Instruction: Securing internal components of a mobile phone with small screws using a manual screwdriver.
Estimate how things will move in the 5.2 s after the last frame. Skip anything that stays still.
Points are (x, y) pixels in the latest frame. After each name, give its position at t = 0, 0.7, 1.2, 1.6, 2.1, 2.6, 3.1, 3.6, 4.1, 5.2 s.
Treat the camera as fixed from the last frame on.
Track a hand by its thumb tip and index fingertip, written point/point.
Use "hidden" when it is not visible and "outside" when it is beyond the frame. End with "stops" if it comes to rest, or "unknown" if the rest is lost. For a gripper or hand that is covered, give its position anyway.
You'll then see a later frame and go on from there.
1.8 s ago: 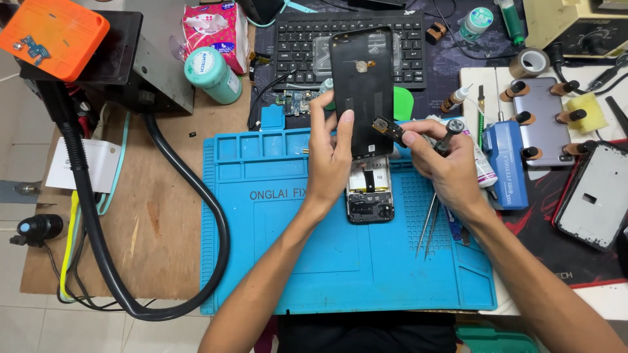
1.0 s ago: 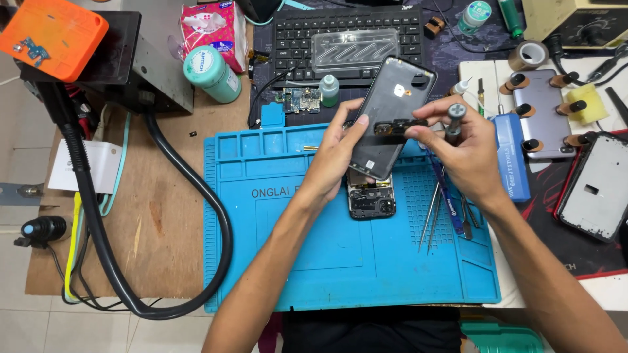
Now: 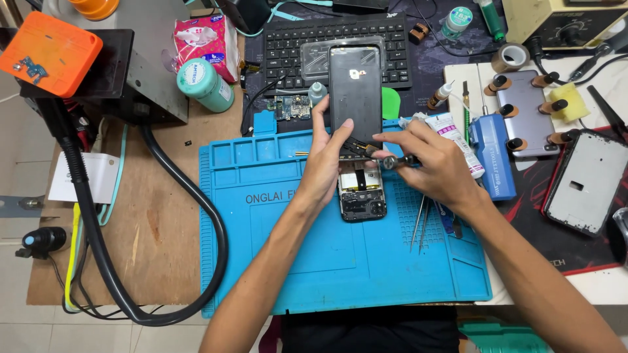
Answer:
black phone back cover: (356, 102) (348, 97) (347, 98) (347, 97) (349, 96) (363, 100) (313, 142) (269, 159) (262, 159) (263, 159)
small black speaker module: (361, 149) (364, 151) (367, 148) (368, 148) (367, 149) (372, 154) (327, 192) (286, 192) (273, 198) (271, 196)
black precision screwdriver with silver cap: (399, 162) (394, 172) (398, 171) (398, 171) (398, 173) (411, 155) (371, 166) (292, 168) (329, 147) (399, 142)
left hand: (349, 122)/(335, 93) (356, 141)/(330, 93) (359, 142)/(328, 90) (363, 147)/(330, 90) (359, 138)/(330, 86) (366, 145)/(346, 91) (315, 187)/(290, 134) (268, 182)/(245, 148) (257, 181)/(226, 152) (351, 173)/(336, 119)
right hand: (379, 153)/(377, 136) (374, 158)/(368, 139) (376, 158)/(374, 134) (377, 157)/(374, 138) (376, 157)/(372, 141) (383, 145)/(388, 117) (342, 163)/(332, 142) (281, 176)/(274, 168) (307, 153)/(307, 158) (379, 146)/(380, 128)

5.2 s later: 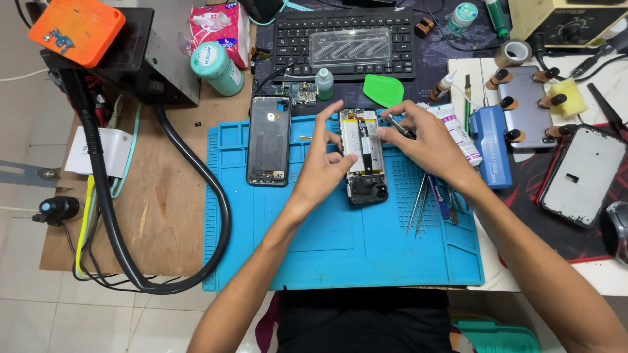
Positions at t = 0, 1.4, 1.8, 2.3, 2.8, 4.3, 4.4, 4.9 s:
black precision screwdriver with silver cap: (399, 127) (426, 102) (403, 97) (399, 112) stops
left hand: (352, 156)/(339, 103) (352, 131)/(351, 113) (363, 124)/(358, 113) (356, 119)/(365, 116) (357, 117)/(368, 114) (369, 125)/(377, 120) stops
right hand: (379, 131)/(381, 114) (428, 115)/(410, 95) (385, 108)/(407, 78) (389, 120)/(409, 92) (385, 123)/(401, 97) (398, 118)/(413, 87) (387, 122)/(409, 93) (393, 121)/(409, 91)

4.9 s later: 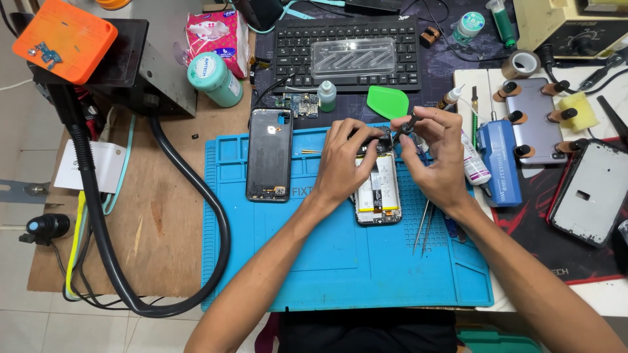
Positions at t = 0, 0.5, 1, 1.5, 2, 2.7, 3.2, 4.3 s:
black precision screwdriver with silver cap: (403, 129) (400, 131) (402, 131) (396, 134) (401, 131) (407, 124) (397, 117) (399, 111)
left hand: (374, 141)/(382, 135) (378, 145)/(384, 138) (379, 146)/(384, 140) (380, 146)/(384, 141) (381, 146)/(385, 140) (381, 147)/(382, 144) (366, 151)/(363, 148) (359, 147)/(359, 142)
right hand: (399, 138)/(417, 109) (393, 141)/(413, 111) (398, 140)/(417, 105) (395, 144)/(408, 117) (395, 138)/(415, 108) (399, 136)/(413, 98) (386, 127)/(397, 105) (385, 120)/(396, 100)

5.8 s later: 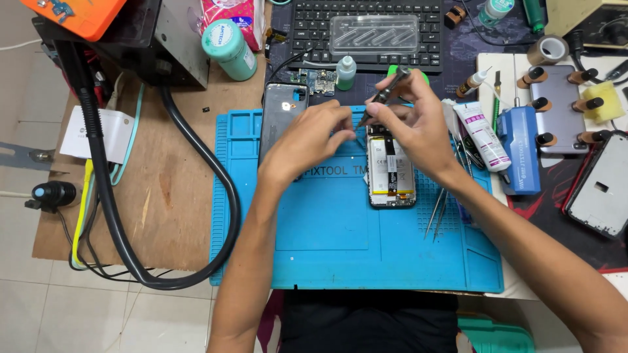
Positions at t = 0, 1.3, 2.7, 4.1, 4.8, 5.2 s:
small black speaker module: hidden (299, 159) (305, 147) stops
black precision screwdriver with silver cap: (384, 95) (339, 104) (434, 87) (396, 98) (396, 106) (405, 101)
left hand: (351, 134)/(348, 136) (252, 120)/(261, 98) (381, 121)/(400, 96) (382, 127)/(400, 92) (362, 115)/(385, 83) (369, 113)/(387, 89)
right hand: (371, 104)/(378, 83) (327, 117)/(335, 101) (417, 96)/(430, 80) (386, 108)/(399, 97) (396, 101)/(400, 91) (397, 102)/(413, 84)

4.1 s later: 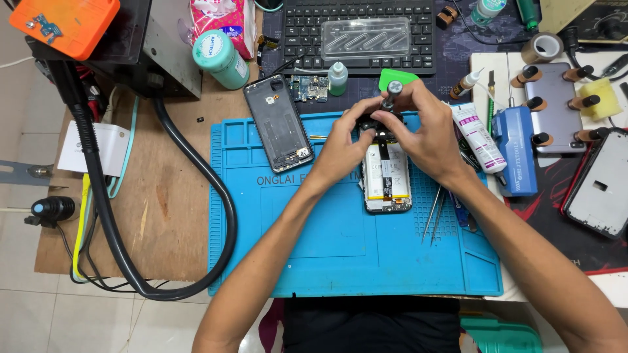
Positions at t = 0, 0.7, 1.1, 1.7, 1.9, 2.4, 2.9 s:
left hand: (375, 132)/(391, 96) (355, 120)/(375, 87) (361, 118)/(378, 93) (358, 117)/(376, 95) (355, 114)/(374, 93) (359, 117)/(376, 100) (360, 118)/(377, 102)
right hand: (378, 112)/(390, 101) (387, 106)/(390, 96) (387, 107)/(403, 88) (383, 111)/(410, 77) (387, 112)/(404, 80) (390, 110)/(407, 74) (383, 113)/(403, 79)

